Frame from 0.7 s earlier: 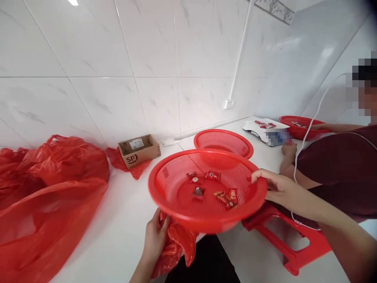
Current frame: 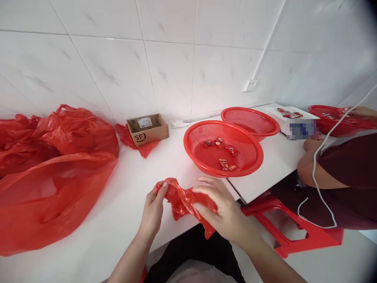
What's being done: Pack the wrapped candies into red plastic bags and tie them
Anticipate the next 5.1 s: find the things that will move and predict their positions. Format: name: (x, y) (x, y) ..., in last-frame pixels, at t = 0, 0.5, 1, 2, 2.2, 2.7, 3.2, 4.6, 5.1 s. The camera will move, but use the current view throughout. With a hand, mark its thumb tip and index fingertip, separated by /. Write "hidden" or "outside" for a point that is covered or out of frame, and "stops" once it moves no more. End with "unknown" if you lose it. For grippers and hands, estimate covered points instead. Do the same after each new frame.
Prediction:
red plastic bag with handles: (188, 203) (168, 207) (169, 198) (186, 187) (173, 213) (168, 204) (182, 196) (173, 194) (172, 213)
left hand: (167, 183)/(172, 190) (155, 190)/(159, 185) (122, 197)/(129, 195) (169, 210)/(168, 202) (144, 202)/(145, 205) (148, 205)/(145, 193) (170, 221)/(175, 205) (143, 200)/(146, 177) (138, 195)/(141, 179)
right hand: (197, 203)/(193, 193) (178, 210)/(176, 192) (207, 188)/(203, 186) (159, 212)/(156, 188) (208, 179)/(208, 172) (181, 209)/(172, 211) (177, 211)/(173, 211) (177, 190)/(169, 186) (195, 196)/(178, 178)

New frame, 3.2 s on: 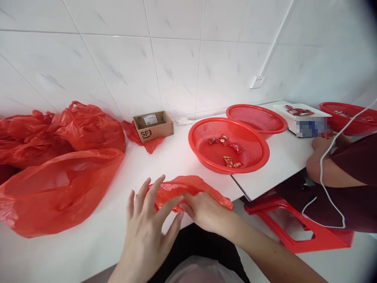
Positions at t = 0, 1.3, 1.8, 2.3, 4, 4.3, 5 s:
red plastic bag with handles: (187, 189) (178, 188) (177, 205) hidden (182, 185) (182, 185) (179, 195)
orange and red wrapped candies: (232, 163) (232, 163) (232, 163) (227, 158) (187, 188) stops
red and white wrapped candies: (223, 140) (223, 140) (223, 140) (223, 140) (218, 140) (209, 149) (183, 176)
left hand: (176, 212)/(181, 197) (150, 192)/(153, 171) (145, 187)/(148, 172) unknown
right hand: (182, 203)/(179, 203) (182, 184)/(174, 180) (201, 188)/(184, 171) (230, 167)/(226, 160) (220, 147)/(219, 140) unknown

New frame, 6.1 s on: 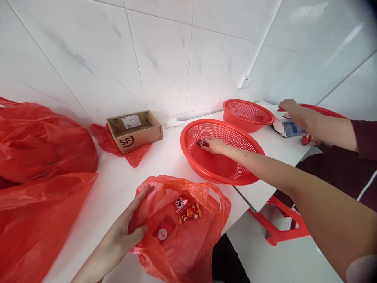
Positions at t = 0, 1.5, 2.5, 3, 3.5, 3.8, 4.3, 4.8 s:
red plastic bag with handles: (180, 228) (176, 247) (161, 249) hidden outside hidden hidden outside
dark red wrapped candy: (202, 144) (161, 226) hidden hidden hidden hidden hidden hidden
left hand: (149, 220)/(146, 188) (138, 251)/(129, 248) (85, 272)/(87, 263) unknown
right hand: (201, 148)/(203, 144) (231, 242)/(225, 216) (268, 206)/(269, 185) unknown

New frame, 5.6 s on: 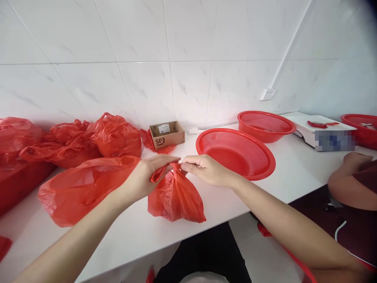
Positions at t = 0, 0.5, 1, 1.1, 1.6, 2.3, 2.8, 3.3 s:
red plastic bag with handles: (176, 197) (182, 197) (177, 199) (176, 203) (179, 209) (185, 216) (181, 204) (181, 201)
left hand: (170, 168)/(180, 162) (148, 196)/(157, 188) (164, 185)/(169, 177) (162, 187)/(167, 183) (157, 193)/(162, 197) (171, 203)/(174, 211) (170, 185)/(172, 189) (171, 183)/(171, 186)
right hand: (183, 168)/(183, 177) (210, 187)/(207, 196) (185, 187)/(188, 191) (186, 189)/(189, 192) (199, 181)/(202, 183) (181, 190)/(186, 168) (191, 180)/(187, 174) (191, 177)/(188, 174)

